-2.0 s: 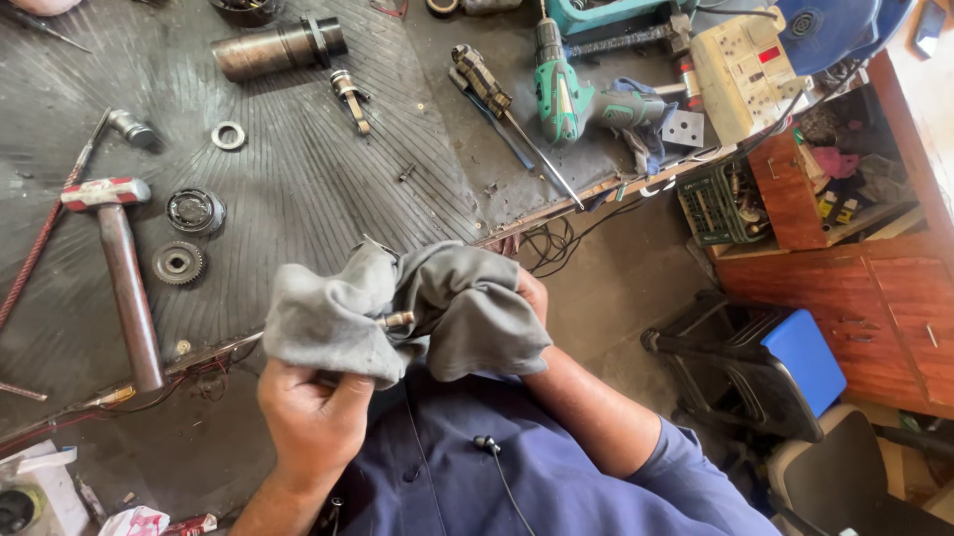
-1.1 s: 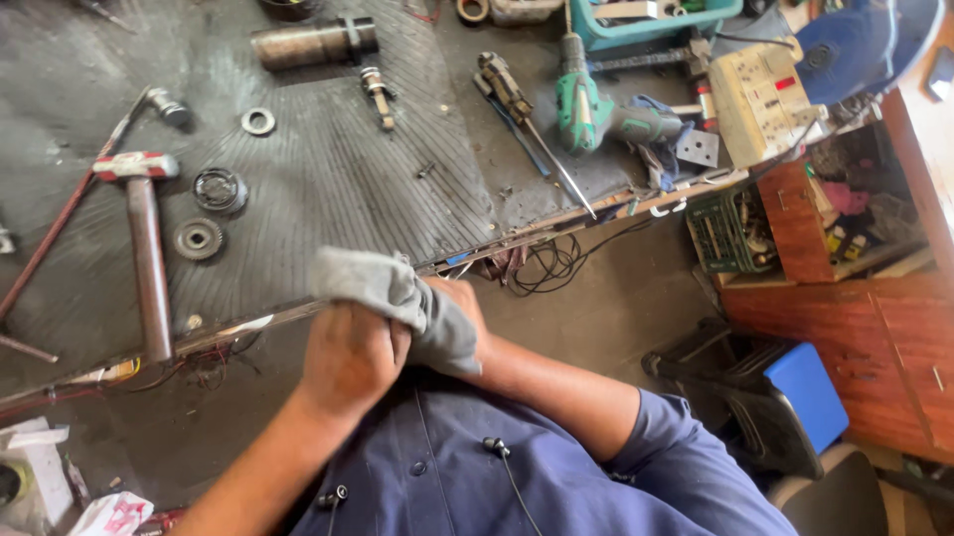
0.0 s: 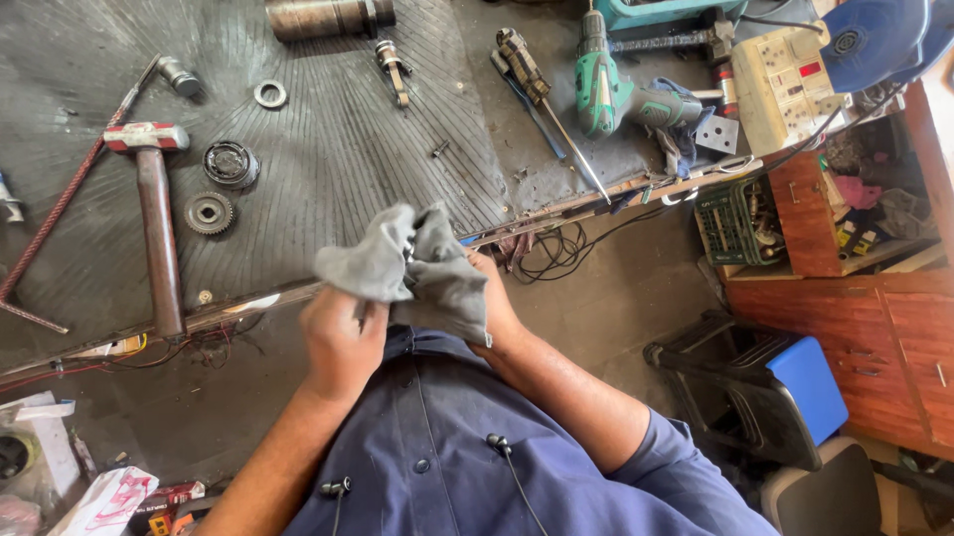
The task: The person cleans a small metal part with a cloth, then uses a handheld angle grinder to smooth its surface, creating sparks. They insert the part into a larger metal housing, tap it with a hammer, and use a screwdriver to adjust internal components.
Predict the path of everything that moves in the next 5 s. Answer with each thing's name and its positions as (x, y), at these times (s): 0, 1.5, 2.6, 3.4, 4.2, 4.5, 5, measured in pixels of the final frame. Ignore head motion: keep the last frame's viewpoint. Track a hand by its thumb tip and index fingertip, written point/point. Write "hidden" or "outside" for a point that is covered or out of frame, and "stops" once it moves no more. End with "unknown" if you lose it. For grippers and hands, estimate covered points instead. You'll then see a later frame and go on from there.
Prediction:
grey cloth rag: (410, 271) (434, 305) (383, 257) (320, 264) (269, 299) (261, 310) (276, 280)
left hand: (396, 287)/(382, 269) (378, 290)/(411, 307) (311, 240)/(315, 210) (188, 287)/(179, 248) (141, 296)/(144, 276) (100, 309)/(84, 306) (109, 236)/(126, 221)
right hand: (422, 265)/(414, 257) (407, 295)/(422, 276) (378, 259)/(368, 214) (228, 265)/(226, 247) (212, 326)/(190, 286) (212, 337)/(202, 307) (231, 299)/(245, 277)

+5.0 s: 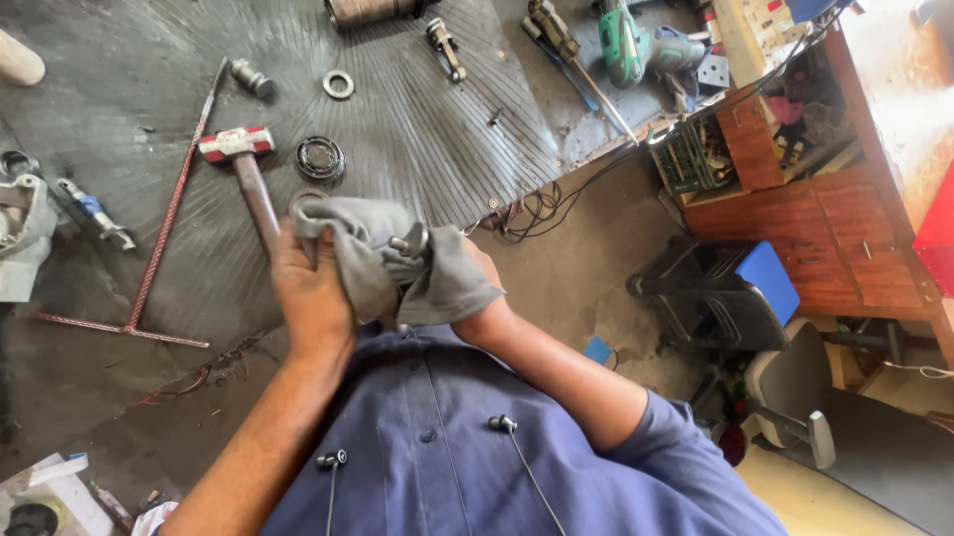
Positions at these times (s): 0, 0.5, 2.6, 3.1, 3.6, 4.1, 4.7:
grey cloth rag: (391, 261) (429, 236) (503, 46) stops
small metal shaft: (408, 244) (411, 281) (425, 250) (391, 202) (387, 217) (405, 213) (405, 213)
green angle grinder: hidden hidden hidden outside (473, 126) (500, 139) (503, 123)
green power cord with plug: hidden hidden outside (591, 112) (575, 77) (590, 81) (710, 90)
left hand: (331, 226)/(332, 212) (414, 307)/(408, 229) (463, 220)/(446, 215) (424, 201)/(396, 179) (408, 216)/(385, 201) (498, 204)/(507, 172) (518, 171)/(541, 126)
right hand: (420, 267)/(426, 247) (447, 302)/(453, 271) outside (710, 46)/outside (484, 179)/(489, 112) (591, 222)/(588, 144) (818, 94)/(828, 76)

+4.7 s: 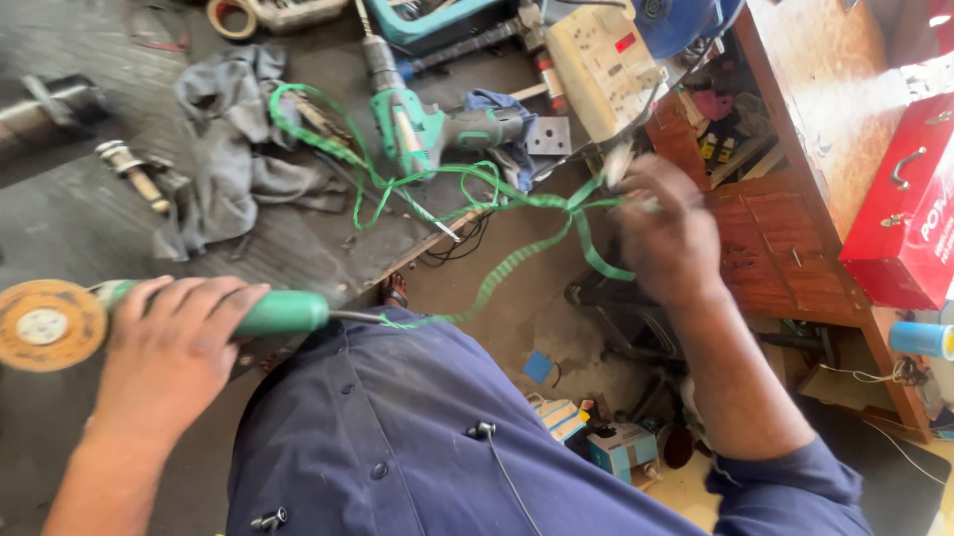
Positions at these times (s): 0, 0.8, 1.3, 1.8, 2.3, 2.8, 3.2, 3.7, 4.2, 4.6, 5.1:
green angle grinder: (164, 314) (310, 277) (310, 277) (310, 277) (292, 310) (191, 290) (137, 317) (37, 353) (68, 345) (79, 359) (69, 362)
green power cord with plug: (499, 201) (443, 180) (432, 261) (402, 239) (363, 235) (380, 234) (410, 210) (373, 223) stops
left hand: (234, 345)/(256, 286) (488, 179)/(499, 168) (423, 124)/(443, 125) (466, 200)/(466, 179) (269, 305)/(272, 300) (288, 290)/(290, 281) (258, 332)/(254, 316) (99, 454)/(93, 444) (73, 452)/(78, 442) (100, 441)/(115, 428) (66, 448)/(79, 436)
right hand: (624, 211)/(627, 195) (509, 216)/(514, 176) (449, 272)/(463, 240) (643, 95)/(648, 85) (628, 92)/(640, 85) (620, 99)/(634, 87) (620, 97)/(639, 78) (156, 353)/(170, 287) (170, 354)/(169, 298) (145, 360)/(158, 300) (134, 361)/(167, 304)

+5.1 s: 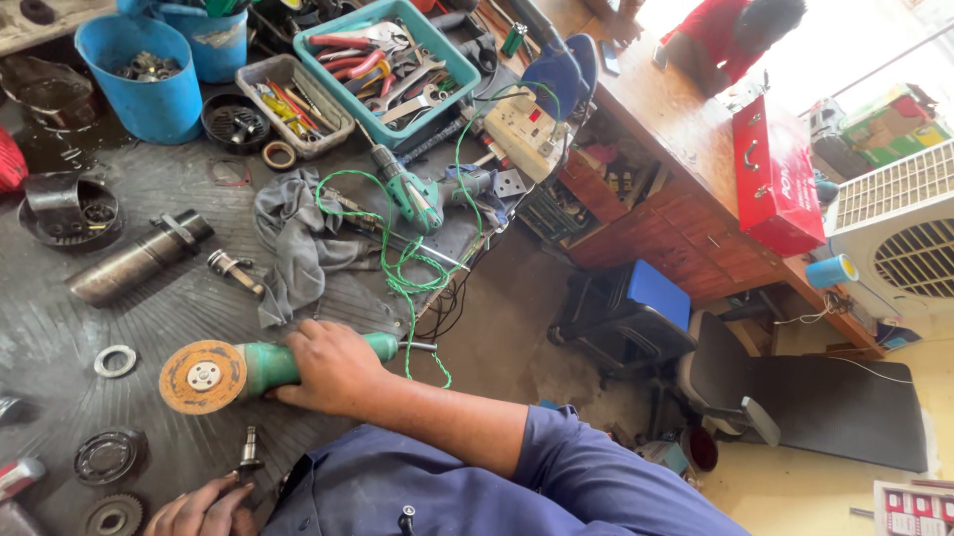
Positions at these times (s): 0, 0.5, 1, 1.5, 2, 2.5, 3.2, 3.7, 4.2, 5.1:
green angle grinder: (276, 365) (277, 363) (271, 362) (255, 361) (263, 361) (263, 363) (270, 360) (249, 363) stops
left hand: (250, 470)/(257, 458) (282, 452)/(282, 434) (259, 464)/(259, 451) (247, 489)/(244, 476) (251, 477)/(252, 468) (246, 482)/(250, 465) (269, 461)/(266, 450) (247, 489)/(244, 475) (244, 492)/(242, 479) (242, 497)/(244, 480)
right hand: (276, 398)/(291, 348) (281, 399)/(286, 347) (285, 396)/(288, 350) (283, 393)/(276, 343) (281, 395)/(276, 345) (280, 396)/(278, 345) (277, 398)/(279, 347) (274, 391)/(273, 328) (274, 393)/(272, 343) (275, 368)/(283, 334)

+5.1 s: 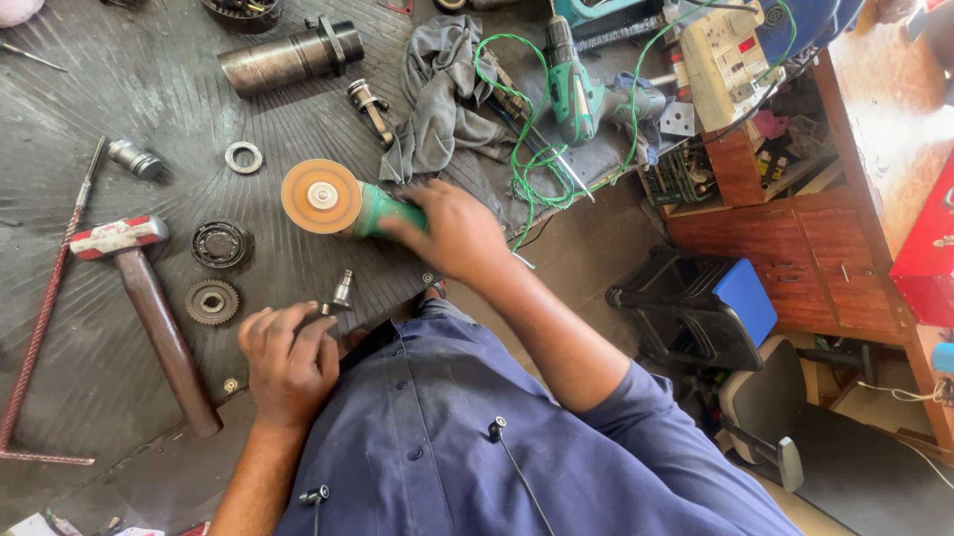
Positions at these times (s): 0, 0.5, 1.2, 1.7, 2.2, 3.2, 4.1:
green angle grinder: (380, 213) (383, 224) (378, 223) (374, 220) (378, 219) (385, 220) (393, 228)
left hand: (323, 330)/(328, 317) (477, 291)/(466, 264) (497, 243)/(480, 255) (490, 256)/(474, 258) (491, 258)/(475, 261) (492, 256)/(482, 262) (327, 323)/(312, 305)
right hand: (387, 226)/(402, 195) (431, 226)/(431, 207) (401, 208)/(399, 198) (397, 201)/(397, 190) (399, 202)/(397, 188) (417, 204)/(408, 189) (422, 298)/(412, 256)

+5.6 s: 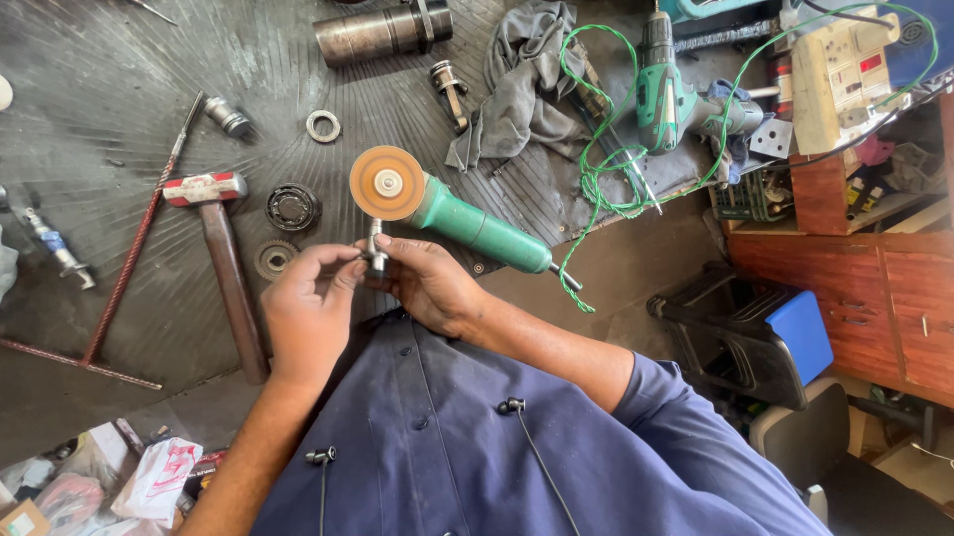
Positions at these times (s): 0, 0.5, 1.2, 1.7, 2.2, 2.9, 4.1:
left hand: (359, 261)/(352, 251) (356, 261)/(348, 247) (374, 265)/(356, 250) (357, 258)/(353, 251) (386, 273)/(368, 243) (361, 255)/(355, 250) (367, 264)/(355, 244)

